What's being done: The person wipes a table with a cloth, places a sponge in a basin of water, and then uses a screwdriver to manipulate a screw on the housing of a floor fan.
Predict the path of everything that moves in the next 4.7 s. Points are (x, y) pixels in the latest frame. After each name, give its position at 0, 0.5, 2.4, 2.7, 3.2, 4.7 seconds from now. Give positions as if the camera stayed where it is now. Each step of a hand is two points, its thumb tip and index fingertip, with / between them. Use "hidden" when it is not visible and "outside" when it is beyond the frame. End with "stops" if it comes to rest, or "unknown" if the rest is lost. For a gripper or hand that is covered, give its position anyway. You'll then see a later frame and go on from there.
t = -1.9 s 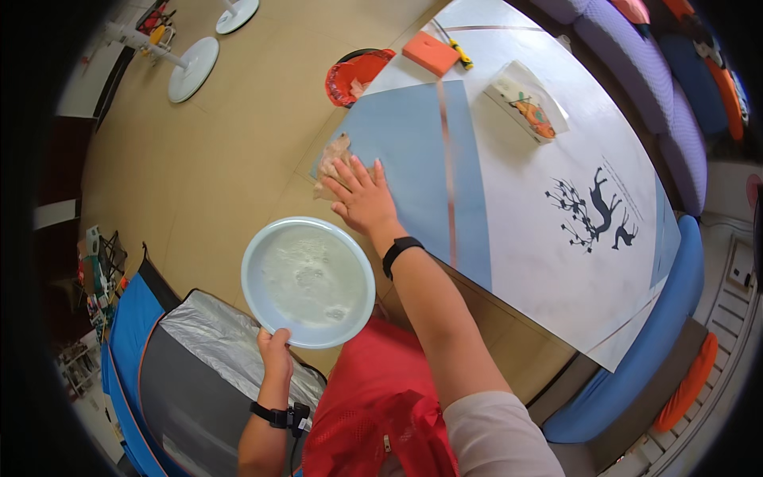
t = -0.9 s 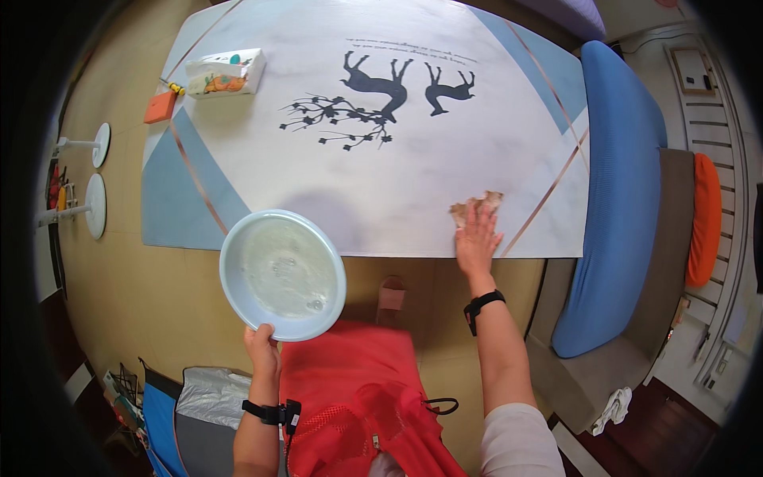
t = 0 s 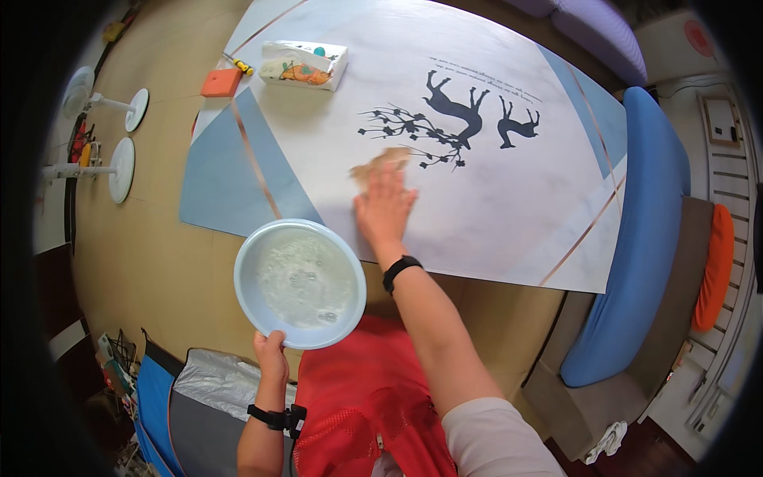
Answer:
light blue plastic basin: (299, 284) (287, 283) (148, 247) (140, 219) (127, 196) (153, 123)
beige cloth: (380, 167) (476, 226) (209, 163) (224, 132) (224, 176) hidden
left hand: (279, 334)/(277, 319) (271, 332)/(268, 320) (143, 290)/(142, 284) (132, 262)/(133, 253) (113, 231)/(116, 226) (126, 154)/(131, 149)
right hand: (359, 197)/(377, 168) (464, 255)/(472, 226) (208, 193)/(209, 165) (215, 157)/(226, 131) (211, 194)/(225, 174) (272, 80)/(278, 76)

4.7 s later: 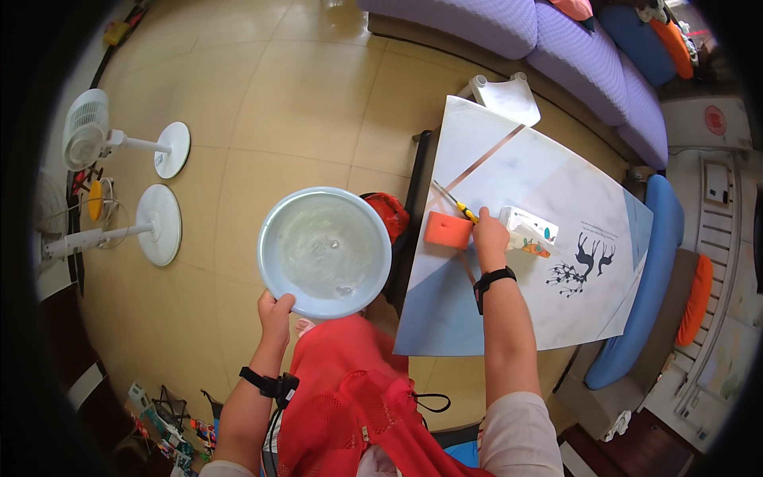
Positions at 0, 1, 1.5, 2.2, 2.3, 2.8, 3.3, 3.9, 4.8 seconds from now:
light blue plastic basin: (324, 253) (362, 243) (350, 246) (288, 236) (263, 231) (144, 188) (90, 263) (94, 357) (59, 322)
beige cloth: hidden (355, 240) (341, 244) (280, 235) (255, 231) (132, 192) (83, 259) (91, 357) (58, 325)
orange sponge: (448, 230) (448, 230) (448, 230) (398, 192) (338, 171) (105, 184) (94, 275) (100, 365) (62, 327)
yellow-handled screwdriver: (461, 206) (424, 209) (486, 216) (433, 190) (386, 165) (133, 147) (60, 206) (58, 287) hidden
left hand: (289, 297)/(292, 288) (327, 281)/(330, 276) (312, 286)/(315, 280) (262, 285)/(264, 276) (240, 280)/(243, 270) (138, 243)/(141, 239) (103, 305)/(104, 299) (109, 382)/(109, 379) (66, 343)/(66, 340)
right hand: (480, 223)/(483, 219) (394, 229)/(399, 215) (463, 236)/(478, 221) (397, 216)/(424, 189) (341, 202)/(369, 163) (118, 202)/(110, 152) (53, 242)/(56, 224) (55, 305)/(57, 298) unknown

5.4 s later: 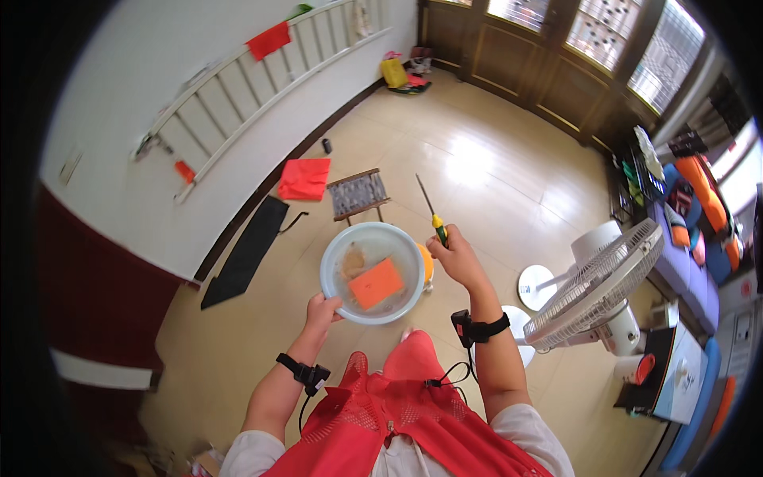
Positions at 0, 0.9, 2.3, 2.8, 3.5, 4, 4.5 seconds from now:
light blue plastic basin: (372, 273) (506, 189) (506, 247) (499, 257) (504, 249) stops
beige cloth: (353, 261) (493, 184) (507, 242) (502, 253) (500, 244) stops
orange sponge: (377, 284) (505, 194) (506, 245) (498, 256) stops
yellow-handled screwdriver: (438, 222) (548, 207) (521, 270) (511, 277) (526, 259) (526, 273) (504, 318)
left hand: (340, 300)/(343, 296) (474, 183)/(475, 185) (494, 234)/(496, 236) (488, 246)/(491, 247) (513, 243)/(511, 238) (536, 260)/(537, 265) (528, 276)/(531, 284)
right hand: (429, 242)/(439, 242) (529, 215)/(538, 218) (509, 265)/(513, 270) (500, 274)/(503, 278) (520, 259)/(521, 266) (517, 272)/(520, 283) (499, 309)/(498, 315)

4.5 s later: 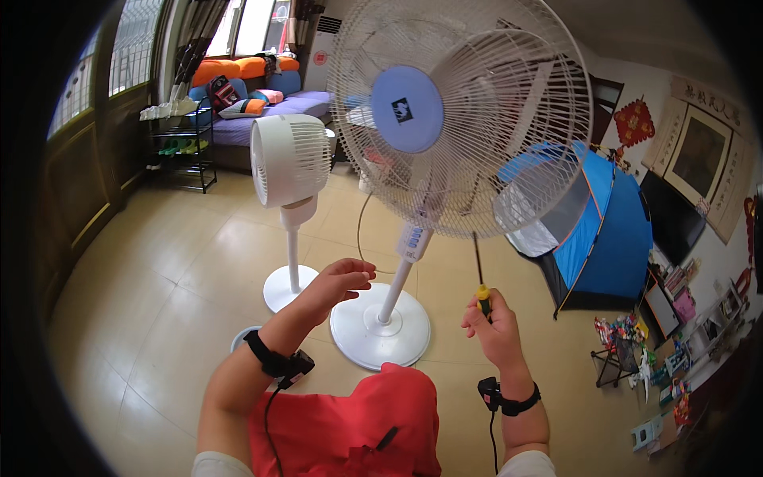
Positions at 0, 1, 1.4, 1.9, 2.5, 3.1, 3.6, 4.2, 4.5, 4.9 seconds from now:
yellow-handled screwdriver: (483, 292) (330, 92) outside (266, 113) (228, 106) (215, 114) (245, 160) (283, 264) (304, 286) (304, 266)
left hand: (363, 274)/(371, 269) (304, 128)/(313, 131) (296, 20)/(307, 30) (159, 145)/(171, 153) (84, 183)/(95, 190) (70, 184)/(80, 191) (92, 168)/(103, 175) (205, 259)/(209, 261) (236, 303)/(238, 304) (275, 280)/(272, 275)
right hand: (468, 306)/(471, 308) (316, 87)/(326, 107) outside (253, 113)/(263, 124) (210, 111)/(221, 122) (202, 123)/(209, 127) (235, 168)/(244, 172) (279, 271)/(287, 263) (297, 290)/(305, 288) (299, 271)/(294, 267)

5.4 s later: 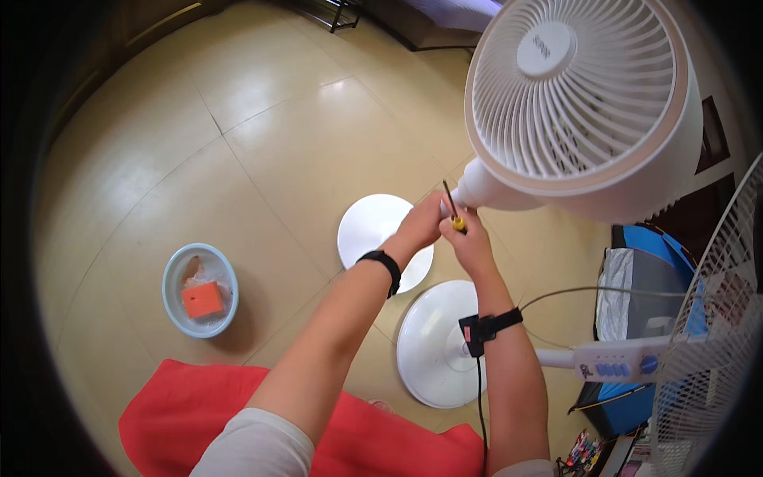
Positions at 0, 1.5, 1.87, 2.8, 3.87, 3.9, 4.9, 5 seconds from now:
yellow-handled screwdriver: (458, 223) (384, 380) (426, 472) outside (589, 460) (589, 461) (605, 465) (606, 463)
small white pedestal fan: (542, 137) (471, 360) (467, 339) outside outside outside outside outside
left hand: (450, 217)/(447, 205) (383, 339)/(378, 318) (388, 347)/(398, 322) unknown
right hand: (443, 224)/(447, 199) (381, 389)/(379, 357) outside/(426, 458) outside/(652, 441) (588, 471)/(634, 408) (589, 471)/(635, 409) outside/(638, 417) (614, 476)/(638, 413)

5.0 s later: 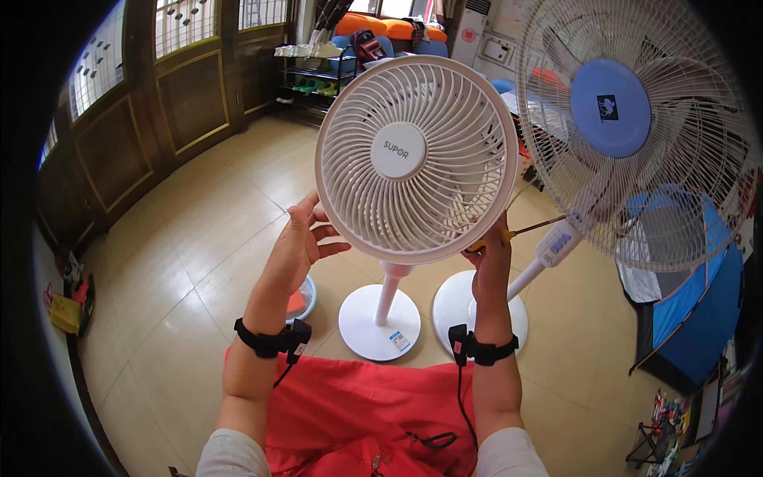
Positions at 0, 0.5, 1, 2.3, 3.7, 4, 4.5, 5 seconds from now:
yellow-handled screwdriver: (505, 236) (507, 233) (510, 232) (515, 232) (467, 255) (469, 254) (466, 257) (454, 246)
small white pedestal fan: (409, 199) (419, 186) (427, 183) (445, 185) (435, 187) (426, 186) (419, 191) (475, 204)
left hand: (288, 203)/(333, 189) (293, 186)/(324, 152) (314, 139)/(330, 121) (367, 90)/(361, 91) (406, 284)/(402, 254) (406, 285)/(395, 261) (393, 298)/(385, 270) (461, 156)/(479, 107)
right hand: (491, 221)/(496, 204) (495, 215)/(489, 199) (498, 213)/(490, 196) (506, 214)/(490, 205) (467, 259)/(461, 259) (470, 257)/(462, 256) (464, 262)/(458, 256) (449, 256)/(451, 254)

